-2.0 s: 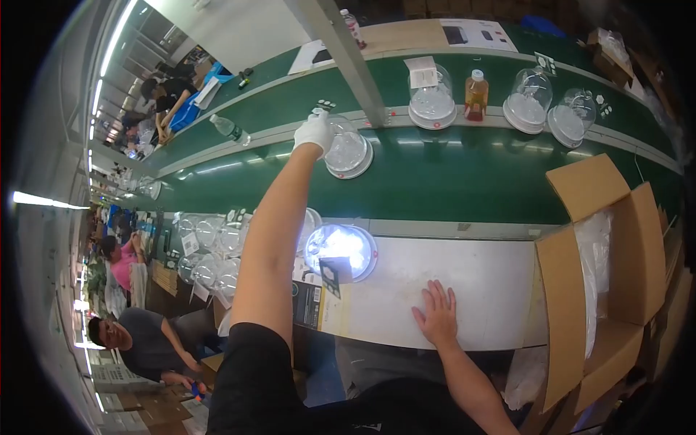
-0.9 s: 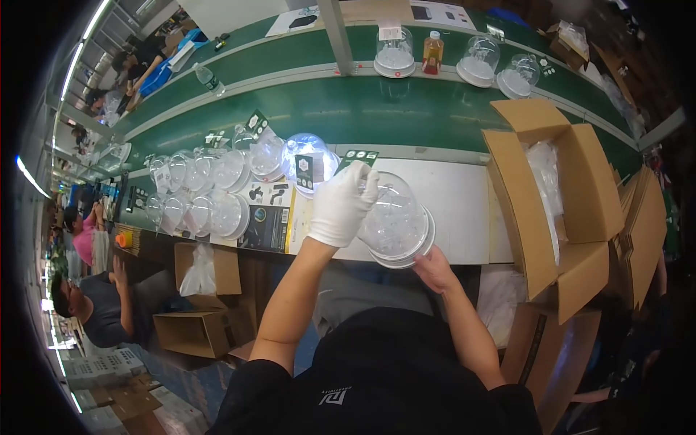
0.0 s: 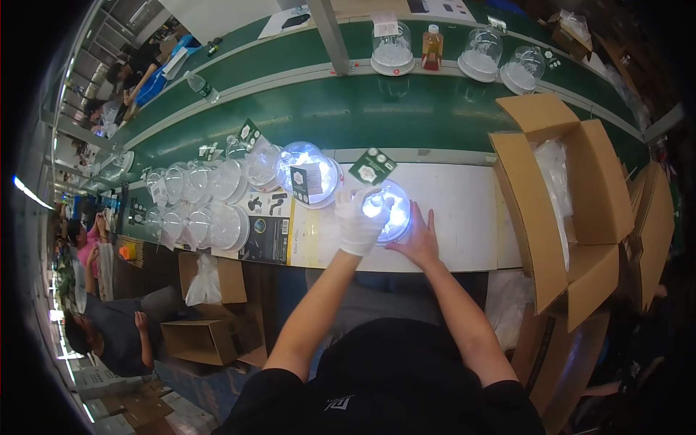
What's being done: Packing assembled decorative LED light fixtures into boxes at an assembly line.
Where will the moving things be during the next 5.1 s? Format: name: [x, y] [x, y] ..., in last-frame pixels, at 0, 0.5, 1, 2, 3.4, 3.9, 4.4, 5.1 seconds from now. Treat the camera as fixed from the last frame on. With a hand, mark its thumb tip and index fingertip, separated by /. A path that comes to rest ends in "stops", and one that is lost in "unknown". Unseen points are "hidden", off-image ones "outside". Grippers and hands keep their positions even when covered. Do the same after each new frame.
left hand: [388, 203]/[382, 189] [385, 228]/[350, 197] [395, 209]/[392, 182] [404, 245]/[413, 224] [401, 203]/[389, 174] [395, 222]/[371, 186] [399, 196]/[390, 193] [396, 208]/[385, 203]
right hand: [387, 247]/[415, 201] [386, 248]/[413, 202] [388, 248]/[410, 207] [393, 242]/[413, 206] [390, 247]/[414, 204] [391, 244]/[414, 201] [388, 244]/[405, 209] [403, 236]/[415, 208]

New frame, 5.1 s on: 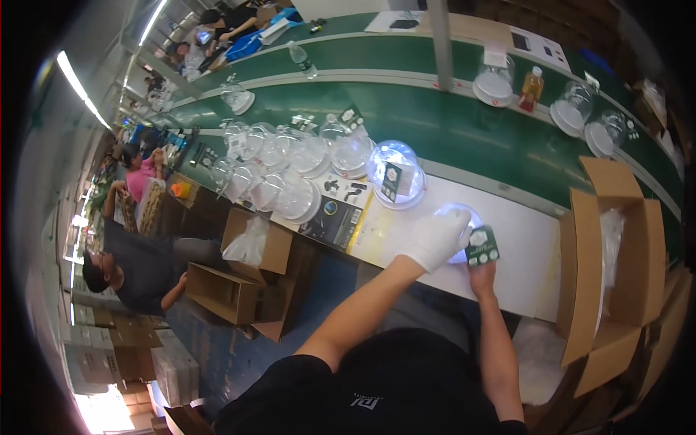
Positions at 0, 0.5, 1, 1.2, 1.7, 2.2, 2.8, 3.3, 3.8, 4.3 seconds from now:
clear dome LED lamp with green tag: [457, 231] [358, 263] [330, 204] [335, 202] [334, 196] [338, 198] [334, 195] stops
left hand: [468, 229]/[459, 222] [343, 234]/[338, 230] [318, 191]/[315, 184] [319, 187]/[317, 180] [312, 182]/[309, 177] [330, 170]/[329, 172] [337, 228]/[314, 212] [385, 253]/[384, 236] [403, 149]/[400, 135] [394, 151]/[396, 145]
right hand: [459, 259]/[477, 236] [478, 254]/[487, 233] [471, 252]/[482, 233] [471, 252]/[482, 235] [469, 252]/[481, 235] [469, 253]/[479, 237] [474, 251]/[483, 235] [471, 250]/[484, 234] stops

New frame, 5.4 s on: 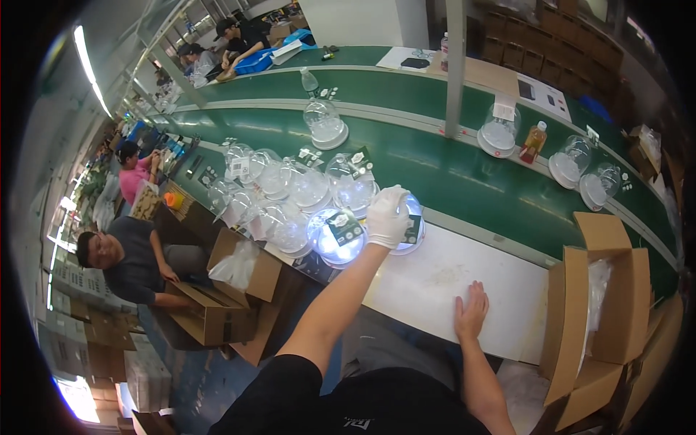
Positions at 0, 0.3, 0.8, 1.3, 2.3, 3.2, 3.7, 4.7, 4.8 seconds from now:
clear dome LED lamp with green tag: [325, 124] [325, 124] [325, 124] [359, 130] [489, 313] [464, 293] [464, 296] [459, 294] [452, 291]
left hand: [404, 200]/[406, 192] [402, 197]/[404, 190] [358, 106]/[359, 102] [341, 104]/[339, 102] [452, 308]/[472, 306] [467, 268]/[474, 267] [470, 297]/[473, 272] [459, 300]/[462, 265] [448, 318]/[438, 282]
right hand: [459, 298]/[471, 286] [458, 297]/[470, 285] [457, 303]/[470, 289] [453, 307]/[464, 293] [532, 305]/[493, 290] [442, 321]/[478, 296] [437, 323]/[468, 295] stops

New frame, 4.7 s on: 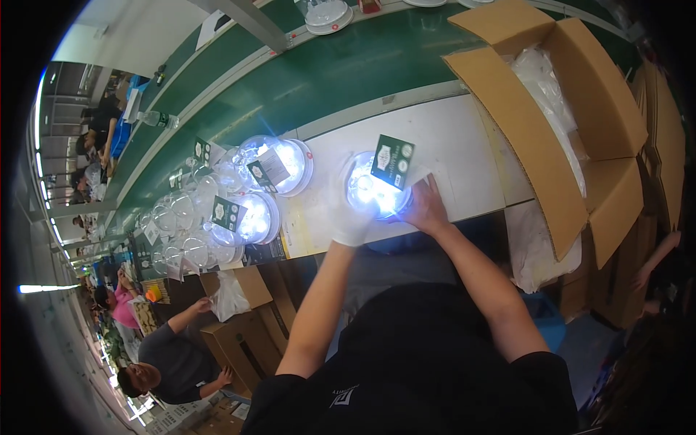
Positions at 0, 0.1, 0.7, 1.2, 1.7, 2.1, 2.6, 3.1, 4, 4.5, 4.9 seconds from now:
clear dome LED lamp with green tag: [377, 186] [372, 186] [390, 182] [385, 184] [378, 187] [369, 189] [375, 195] [375, 188] [356, 191] [321, 296] [315, 281]
left hand: [380, 193]/[352, 159] [389, 215]/[349, 189] [419, 196]/[416, 180] [411, 235]/[413, 222] [381, 159]/[392, 160] [369, 151]/[383, 155] [415, 184]/[406, 184] [356, 160]/[377, 162] [321, 190]/[318, 173] [278, 276]/[290, 252] [253, 276]/[268, 252]
right hand: [388, 221]/[407, 169] [389, 219]/[402, 171] [403, 205]/[407, 179] [398, 214]/[413, 165] [389, 220]/[407, 168] [392, 222]/[401, 169] [394, 217]/[399, 179] [392, 222]/[407, 166] [384, 219]/[402, 172] [354, 343]/[329, 328] [359, 337]/[352, 303]

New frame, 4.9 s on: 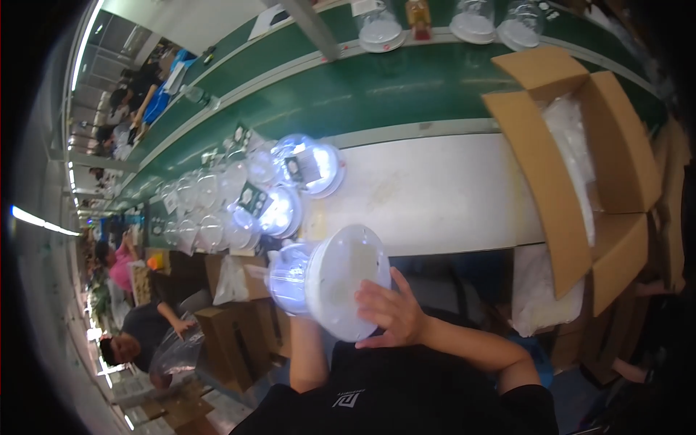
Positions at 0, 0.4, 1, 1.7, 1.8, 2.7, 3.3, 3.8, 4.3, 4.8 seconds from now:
clear dome LED lamp with green tag: [326, 281] [402, 203] [416, 200] [416, 198] [416, 196] [414, 194] [414, 198] [413, 195] [421, 189] [413, 183]
left hand: [268, 262]/[288, 243] [381, 195]/[384, 179] [417, 185]/[412, 170] [431, 221]/[398, 174] [432, 219]/[395, 171] [442, 210]/[445, 191] [430, 206]/[424, 170] [427, 201]/[439, 176] [425, 193]/[425, 174] [419, 137]/[409, 137]
right hand: [358, 340]/[361, 305] [412, 238]/[431, 207] [416, 234]/[447, 181] [419, 231]/[447, 183] [418, 231]/[446, 183] [426, 221]/[439, 192] [420, 231]/[446, 185] [415, 231]/[438, 187] [423, 226]/[435, 196] [427, 218]/[458, 185]

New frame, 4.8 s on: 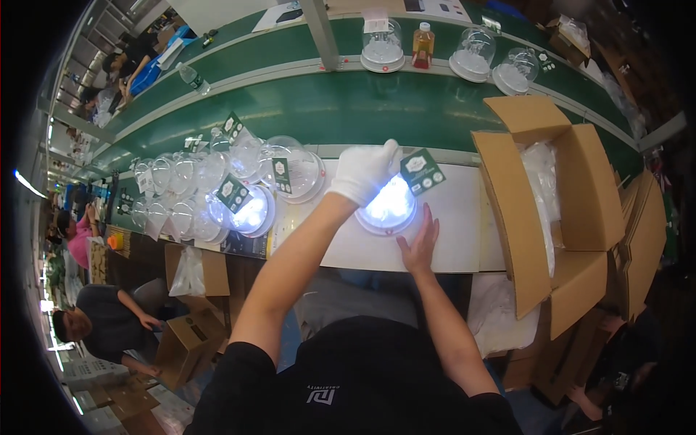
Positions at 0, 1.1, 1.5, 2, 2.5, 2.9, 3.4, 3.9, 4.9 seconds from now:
clear dome LED lamp with green tag: [386, 202] [435, 170] [435, 170] [435, 170] [432, 168] [404, 160] [340, 193] [171, 292] [261, 279]
narrow printed cardboard box: [190, 346] [188, 350] [200, 343] [229, 341] [220, 345] [238, 322] [136, 375] [201, 349] [269, 293]
left hand: [400, 160]/[391, 158] [233, 328]/[213, 329] [245, 339]/[244, 343] [184, 376]/[194, 377] [174, 398]/[171, 391] [217, 394]/[207, 372] [324, 378]/[329, 336] [325, 401]/[343, 369] [312, 416]/[324, 400]
right hand: [393, 237]/[426, 209] [431, 220]/[434, 217] [457, 236]/[458, 232] [463, 142]/[470, 124] [453, 155]/[452, 140] [432, 139]/[432, 124] unknown

